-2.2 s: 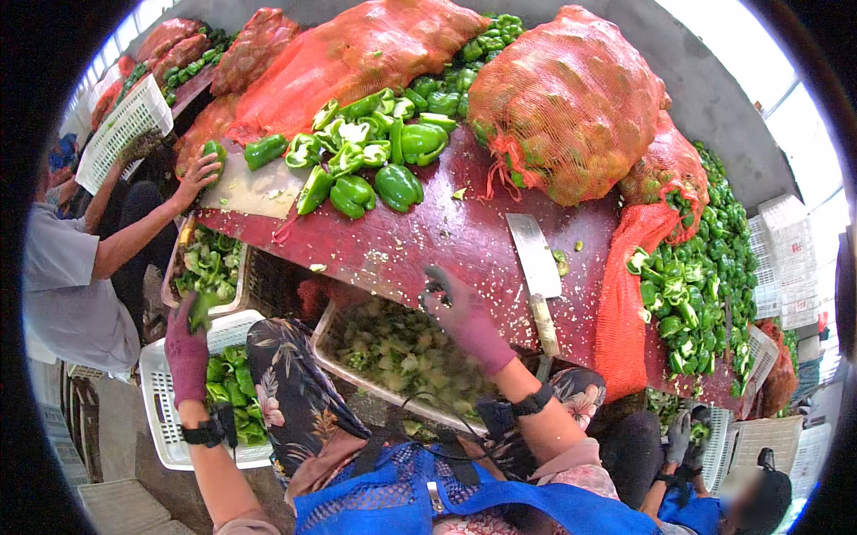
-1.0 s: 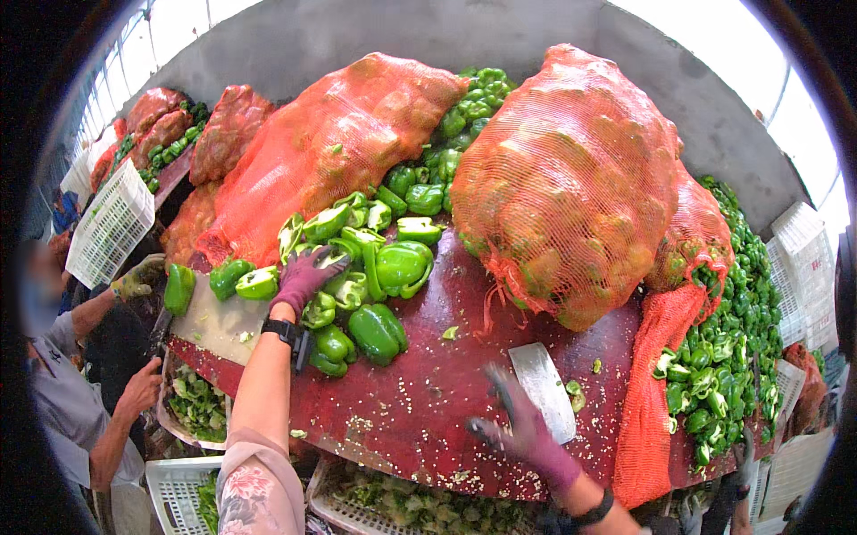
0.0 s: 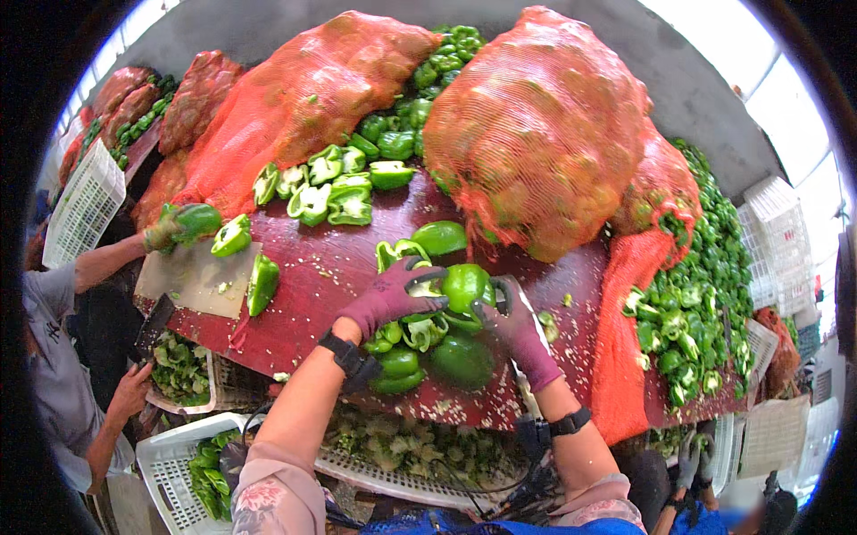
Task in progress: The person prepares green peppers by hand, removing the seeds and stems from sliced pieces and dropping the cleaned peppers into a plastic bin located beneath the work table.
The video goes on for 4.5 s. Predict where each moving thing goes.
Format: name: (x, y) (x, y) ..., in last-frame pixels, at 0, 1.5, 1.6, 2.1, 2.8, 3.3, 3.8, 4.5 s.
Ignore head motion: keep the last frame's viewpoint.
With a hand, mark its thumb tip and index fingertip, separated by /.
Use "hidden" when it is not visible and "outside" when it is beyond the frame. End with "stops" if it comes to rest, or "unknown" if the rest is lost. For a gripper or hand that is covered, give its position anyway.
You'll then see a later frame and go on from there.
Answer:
split green pepper: (396, 370) (418, 390) (411, 390) (411, 372) (410, 381) (409, 380) (396, 398) (176, 398)
dark green pepper half: (462, 361) (394, 368) (394, 368) (394, 368) (394, 368) (394, 368) (394, 368) (385, 365)
green pepper half: (408, 263) (413, 286) stops
small green pepper half: (384, 334) (489, 402) stops
left hand: (439, 309)/(438, 270) (398, 379)/(390, 354) (392, 376)/(383, 352) (410, 381)/(397, 354) (418, 417)/(400, 366) (421, 409)/(405, 368) (369, 402)/(367, 372) (181, 426)/(165, 396)
right hand: (475, 308)/(495, 279) (431, 396)/(443, 347) (428, 403)/(433, 352) (414, 399)/(429, 361) (415, 388)/(434, 362) (418, 386)/(434, 364) (450, 376)/(426, 381) (413, 389)/(420, 356)

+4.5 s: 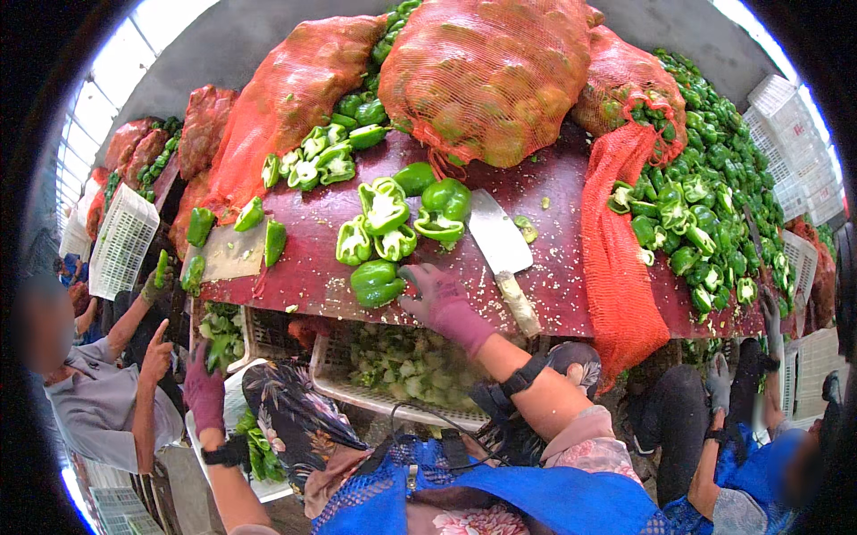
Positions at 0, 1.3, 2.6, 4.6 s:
dark green pepper half: (376, 284) (378, 295) (358, 301) (379, 302)
left hand: (217, 365)/(204, 341) (382, 318)/(366, 275) (348, 315)/(354, 297) (380, 320)/(363, 284)
right hand: (402, 302)/(407, 273) (389, 303)/(397, 274) (403, 330)/(408, 307) (383, 321)/(392, 278)

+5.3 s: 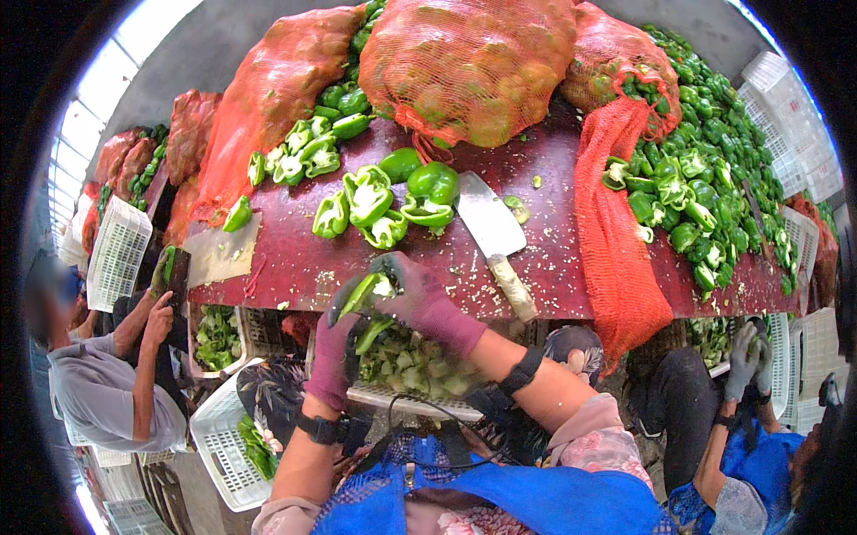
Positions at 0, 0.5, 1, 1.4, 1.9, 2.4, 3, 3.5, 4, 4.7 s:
dark green pepper half: (366, 305) (364, 312) (344, 289) hidden hidden hidden hidden hidden hidden hidden
green pepper half: (370, 201) (370, 201) (370, 201) (370, 201) (368, 199) (398, 224) (376, 268) (384, 270) (369, 273) (376, 309)
left hand: (359, 312)/(362, 284) (344, 324)/(352, 291) (325, 327)/(338, 275) (223, 390)/(207, 360) (375, 226)/(337, 188) (372, 255)/(388, 219) (380, 300)/(353, 255) (368, 304)/(364, 251) (360, 298)/(347, 259) (356, 288)/(362, 273)
right hand: (374, 300)/(378, 264) (389, 274)/(377, 266) (387, 329)/(388, 306) (390, 290)/(395, 264) (399, 268)/(412, 232) (414, 229)/(405, 232) (378, 279)/(390, 245) (372, 273)/(390, 242) (372, 287)/(379, 250) (367, 311)/(367, 257)

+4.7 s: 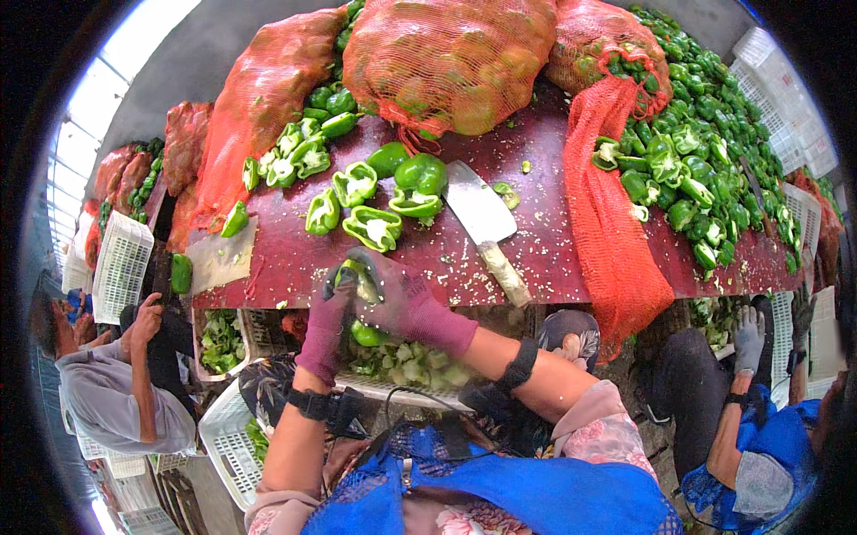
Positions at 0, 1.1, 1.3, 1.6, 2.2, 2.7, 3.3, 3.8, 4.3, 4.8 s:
green pepper half: (362, 301) (358, 304) (357, 294) (354, 309) (362, 281) (353, 287) (355, 298) (313, 266) (219, 291) hidden
left hand: (346, 283)/(352, 268) (353, 298)/(350, 278) (356, 300)/(349, 284) (336, 295)/(336, 273) (367, 316)/(350, 271) (343, 300)/(353, 283) (334, 302)/(349, 282) (342, 296)/(304, 249) (229, 321)/(202, 273) (240, 426)/(212, 393)
right hand: (357, 305)/(354, 252) (366, 307)/(363, 272) (370, 310)/(371, 285) (370, 277)/(368, 267) (372, 274)/(366, 264) (370, 325)/(359, 283) (364, 278)/(353, 281) (377, 276)/(380, 256) (401, 265)/(388, 221) (389, 258)/(375, 216)

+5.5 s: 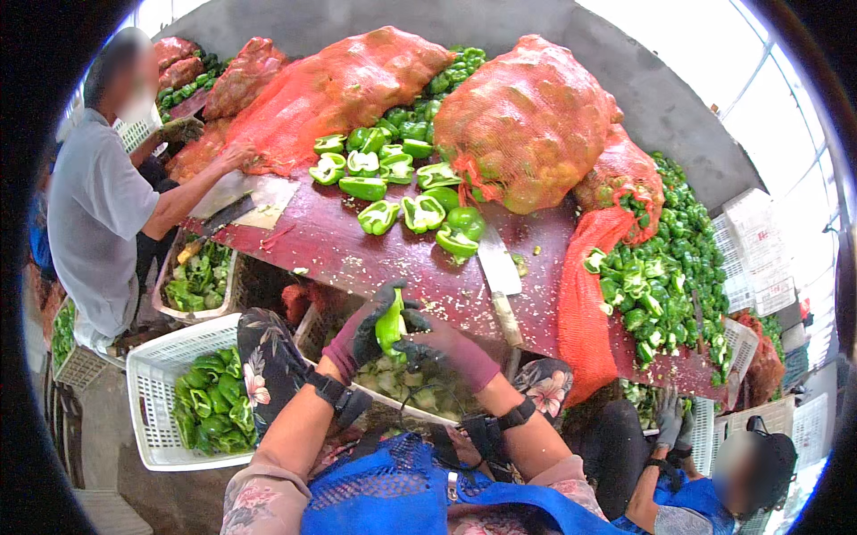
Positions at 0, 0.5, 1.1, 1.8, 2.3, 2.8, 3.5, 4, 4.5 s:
green pepper half: (391, 325) (397, 344) (345, 315) (221, 386) hidden hidden hidden hidden hidden
green pepper half: (457, 243) (457, 243) (457, 243) (451, 240) (413, 282) (382, 300) (380, 319) (393, 324) hidden
glossy green pepper: (465, 222) (465, 222) (465, 222) (464, 219) (428, 258) (420, 268) (420, 268) (420, 268) (412, 267)
left hand: (385, 296)/(405, 288) (384, 320)/(395, 311) (347, 293)/(367, 275) (195, 328)/(183, 314) (373, 293)/(377, 282) (376, 303)/(370, 284) (366, 322)/(364, 305) (369, 329)/(370, 299) (193, 345)/(176, 317)
right hand: (402, 339)/(395, 312) (407, 321)/(420, 300) (411, 337)/(420, 318) (464, 252)/(463, 233) (426, 309)/(431, 285) (402, 321)/(418, 289) (397, 313)/(404, 302) (396, 340)/(402, 326) (415, 292)/(422, 241)

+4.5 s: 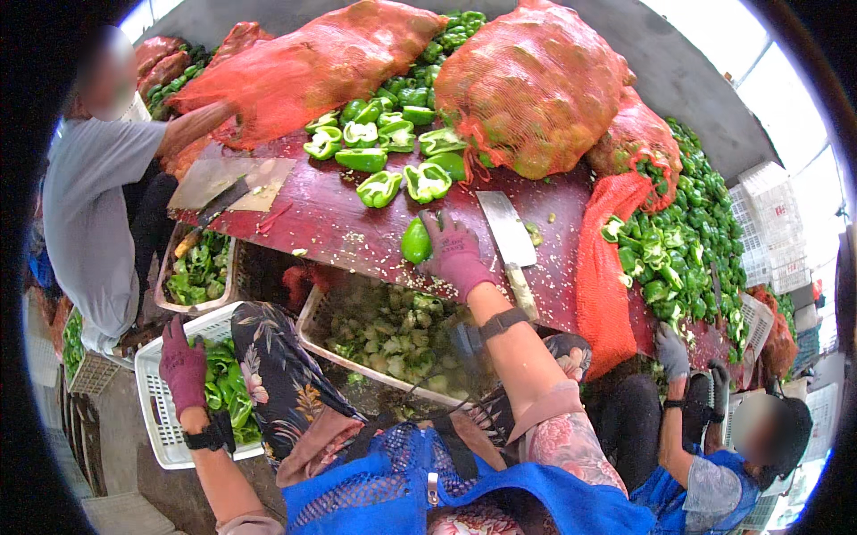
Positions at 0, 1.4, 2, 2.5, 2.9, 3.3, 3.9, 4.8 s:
glossy green pepper: (419, 241) (377, 354) (382, 317) (339, 296) (238, 266) hidden hidden hidden
green pepper half: (427, 182) (427, 182) (427, 182) (427, 182) (427, 182) (424, 184) (397, 253) (382, 315)
left hand: (196, 341)/(176, 314) (371, 317)/(381, 313) (375, 323)/(369, 292) (342, 314)/(334, 278) (243, 292)/(225, 251) (215, 326)/(190, 301) (313, 283)/(304, 251) (371, 295)/(368, 268)
right hand: (423, 268)/(428, 213) (393, 348)/(380, 298) (398, 316)/(407, 298) (415, 310)/(418, 297) (415, 272)/(422, 250) (440, 209)/(429, 178) (405, 263)/(401, 247) (400, 338)/(401, 298)

